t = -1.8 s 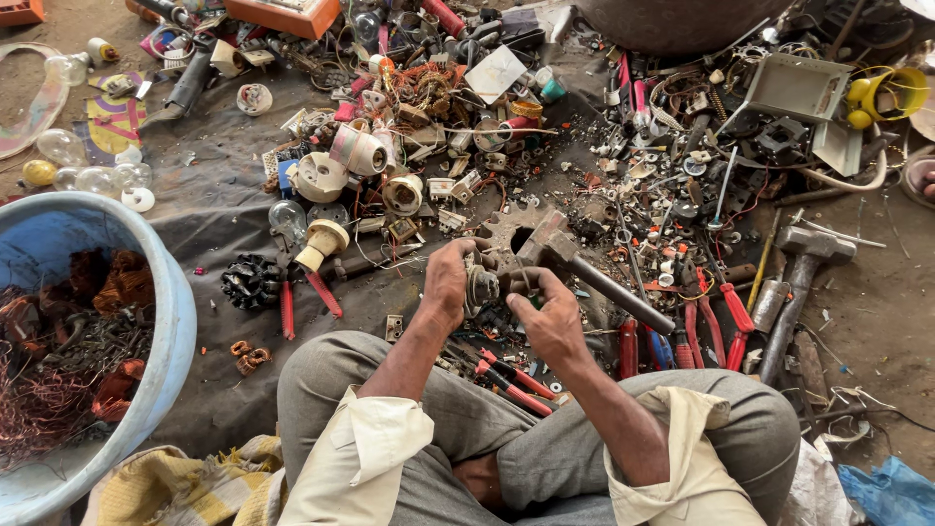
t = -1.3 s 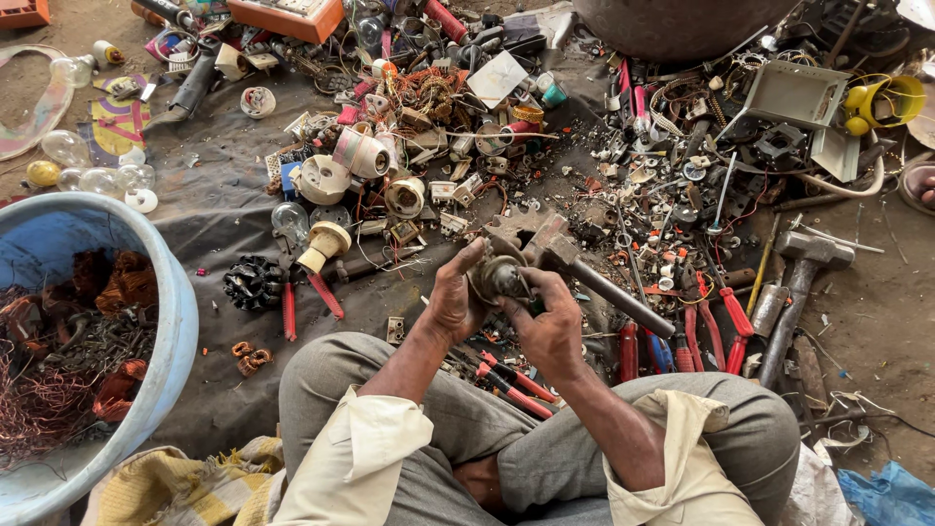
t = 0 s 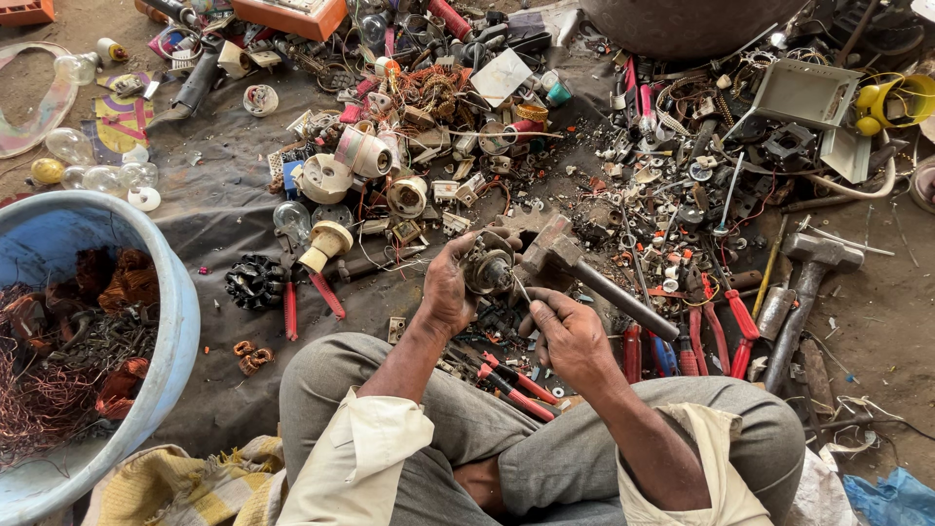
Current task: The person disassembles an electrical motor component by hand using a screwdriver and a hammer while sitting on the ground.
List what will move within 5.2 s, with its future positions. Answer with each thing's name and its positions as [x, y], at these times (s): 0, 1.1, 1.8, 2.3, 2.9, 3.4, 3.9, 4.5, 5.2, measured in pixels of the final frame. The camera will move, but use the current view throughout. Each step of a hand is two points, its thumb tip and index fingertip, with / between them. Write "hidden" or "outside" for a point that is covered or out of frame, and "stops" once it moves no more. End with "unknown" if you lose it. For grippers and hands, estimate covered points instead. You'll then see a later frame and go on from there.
round metal motor housing: [489, 272] [496, 274] [499, 274] [492, 271] [491, 273] [491, 274] [495, 276] [496, 299] [473, 309]
small green-handled screwdriver: [530, 302] [538, 305] [544, 305] [536, 300] [538, 302] [536, 301] [539, 301] [543, 321] [525, 325]
left hand: [469, 234]/[502, 229] [478, 244]/[511, 238] [480, 244]/[512, 240] [473, 241]/[506, 238] [472, 241]/[502, 236] [471, 242]/[502, 240] [477, 246]/[506, 241] [472, 268]/[502, 254] [453, 283]/[482, 277]
right hand: [537, 304]/[525, 294] [531, 310]/[540, 295] [532, 307]/[543, 298] [529, 305]/[547, 297] [529, 305]/[544, 294] [529, 306]/[546, 306] [532, 310]/[547, 316] [537, 332]/[555, 332] [538, 334]/[545, 327]

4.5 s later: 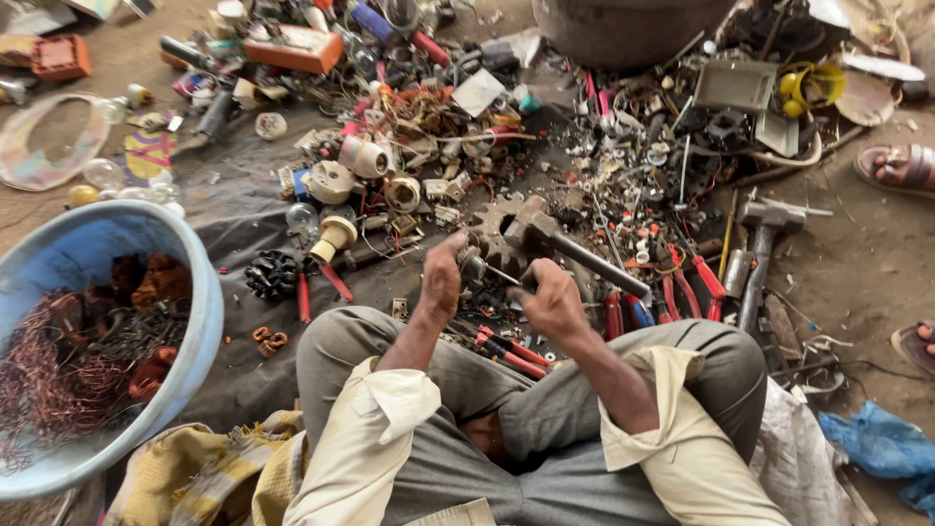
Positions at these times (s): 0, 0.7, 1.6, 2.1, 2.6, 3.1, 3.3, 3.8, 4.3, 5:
round metal motor housing: [472, 264] [453, 277] [456, 286] [458, 280] [461, 261] stops
small green-handled screwdriver: [514, 281] [500, 288] [498, 293] [508, 293] [513, 268] [510, 269] [516, 265] [504, 266] stops
left hand: [449, 236]/[476, 226] [434, 253]/[460, 249] [429, 262]/[455, 252] [437, 253]/[462, 247] [439, 239]/[461, 230] [451, 241]/[476, 235] [455, 241]/[478, 236] [446, 238]/[470, 234] stops
right hand: [510, 290]/[526, 291] [512, 295]/[518, 288] [509, 296]/[509, 298] [509, 297]/[519, 287] [513, 281]/[520, 267] [490, 265]/[491, 273] [491, 265]/[492, 268] [489, 264]/[488, 260] [494, 261]/[498, 270] [490, 261]/[492, 255]

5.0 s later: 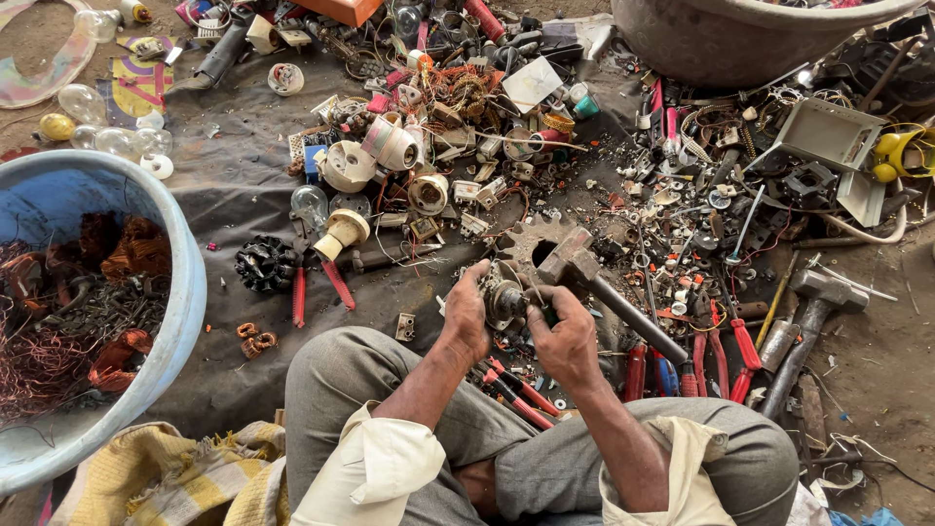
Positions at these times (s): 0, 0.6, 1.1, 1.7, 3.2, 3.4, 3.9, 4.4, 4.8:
round metal motor housing: [503, 300] [498, 298] [457, 267] [506, 287] [509, 311] [497, 338] stops
small green-handled screwdriver: [546, 307] [548, 307] [539, 315] [561, 299] [576, 297] [574, 298] [570, 296] [582, 286] [579, 286]
left hand: [482, 261]/[511, 263] [475, 260]/[507, 261] [431, 233]/[459, 234] [529, 295]/[506, 265] [522, 294]/[529, 277] [520, 290]/[530, 284] [533, 290]/[544, 285] [522, 303]/[536, 285] [529, 291]/[534, 284]
right hand: [530, 304]/[531, 295] [530, 309]/[530, 295] [531, 319]/[550, 324] [539, 306]/[535, 302] [552, 289]/[543, 293] [548, 291]/[544, 286] [549, 289]/[541, 296] [566, 280]/[557, 290] [553, 292]/[548, 280]

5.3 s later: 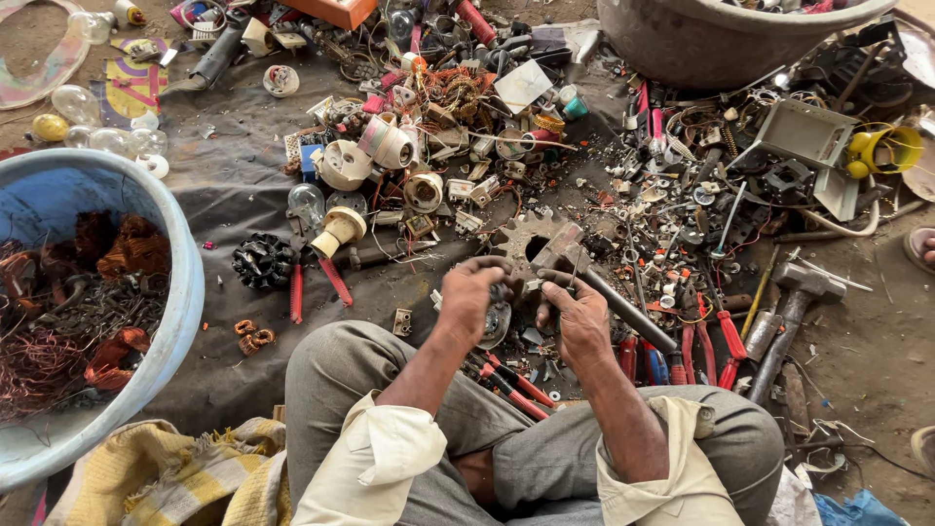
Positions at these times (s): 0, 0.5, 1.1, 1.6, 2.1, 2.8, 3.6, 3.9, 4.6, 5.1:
small green-handled screwdriver: [573, 283] hidden hidden [552, 287] [555, 292] [552, 296] [550, 296] [555, 294] [552, 294] [543, 303]
small dark motor part: [504, 281] [490, 274] [535, 288] [528, 286] [527, 290] [529, 281] [523, 280] [529, 279] [528, 279] [518, 284]
left hand: [501, 274]/[505, 264] [481, 258]/[495, 261] [525, 280]/[533, 270] [523, 286]/[526, 283] [521, 285]/[527, 285] [520, 262]/[534, 288] [507, 259]/[521, 283] [517, 267]/[522, 278] [519, 268]/[520, 276] [506, 260]/[518, 289]
right hand: [547, 284]/[543, 274] [650, 222]/[648, 218] [543, 298]/[541, 284] [537, 296]/[543, 278] [537, 294]/[538, 272] [529, 297]/[530, 270] [528, 299]/[537, 267] [533, 293]/[538, 266] [529, 292]/[537, 267] [516, 304]/[526, 274]

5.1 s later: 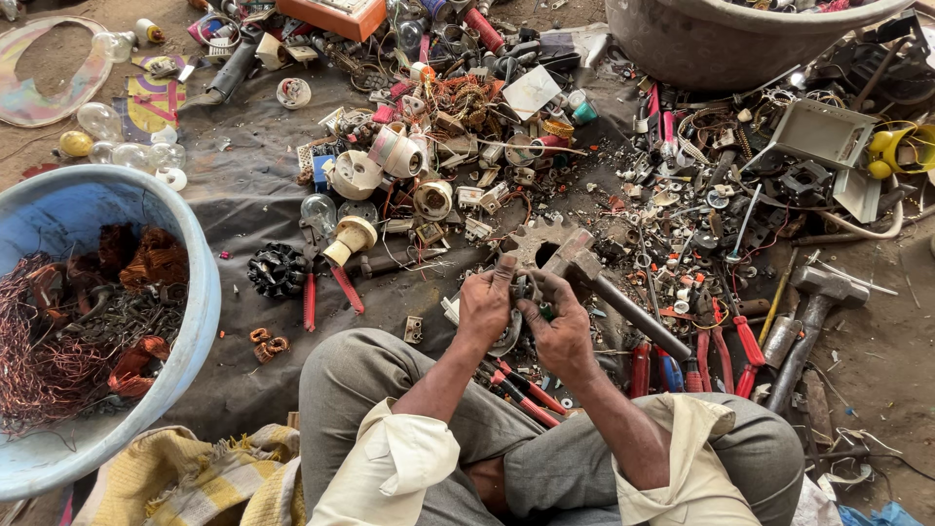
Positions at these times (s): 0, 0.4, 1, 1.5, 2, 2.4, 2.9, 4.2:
left hand: [508, 262]/[523, 291] [518, 259]/[519, 284] [513, 262]/[518, 289] [520, 261]/[521, 276] [523, 264]/[526, 271] [509, 254]/[511, 283] [515, 255]/[509, 296] [524, 262]/[525, 271]
right hand: [519, 306]/[529, 276] [527, 297]/[540, 267] [528, 298]/[537, 272] [532, 291]/[543, 266] [534, 288]/[546, 264] [529, 292]/[538, 266] [529, 291]/[539, 266] [533, 286]/[543, 262]

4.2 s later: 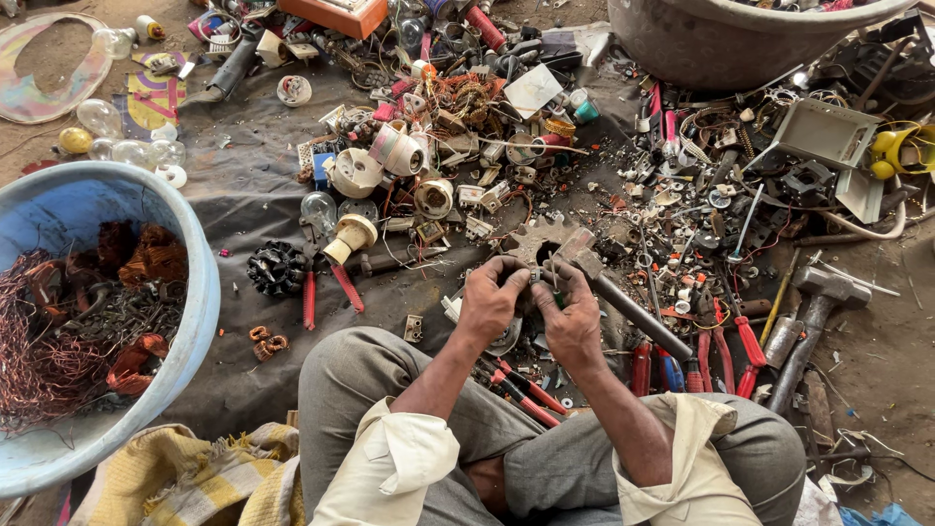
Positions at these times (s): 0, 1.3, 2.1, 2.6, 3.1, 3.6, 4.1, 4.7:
small green-handled screwdriver: [558, 294] [555, 294] [556, 330] [562, 334] [589, 363] [611, 396] [630, 418] [622, 363]
small dark motor part: [535, 275] [525, 275] [532, 308] [535, 332] [562, 354] [584, 375] [554, 372] [575, 358]
left hand: [527, 264]/[528, 273] [507, 259]/[513, 286] [519, 286]/[511, 315] [529, 311]/[519, 322] [557, 343]/[549, 346] [573, 369]/[583, 366] [535, 349]/[546, 373] [569, 356]/[567, 353]
right hand: [536, 288]/[546, 264] [530, 288]/[536, 268] [533, 329]/[537, 308] [544, 341]/[547, 323] [572, 362]/[573, 342] [586, 386]/[594, 362] [585, 415]/[603, 379] [582, 365]/[587, 352]

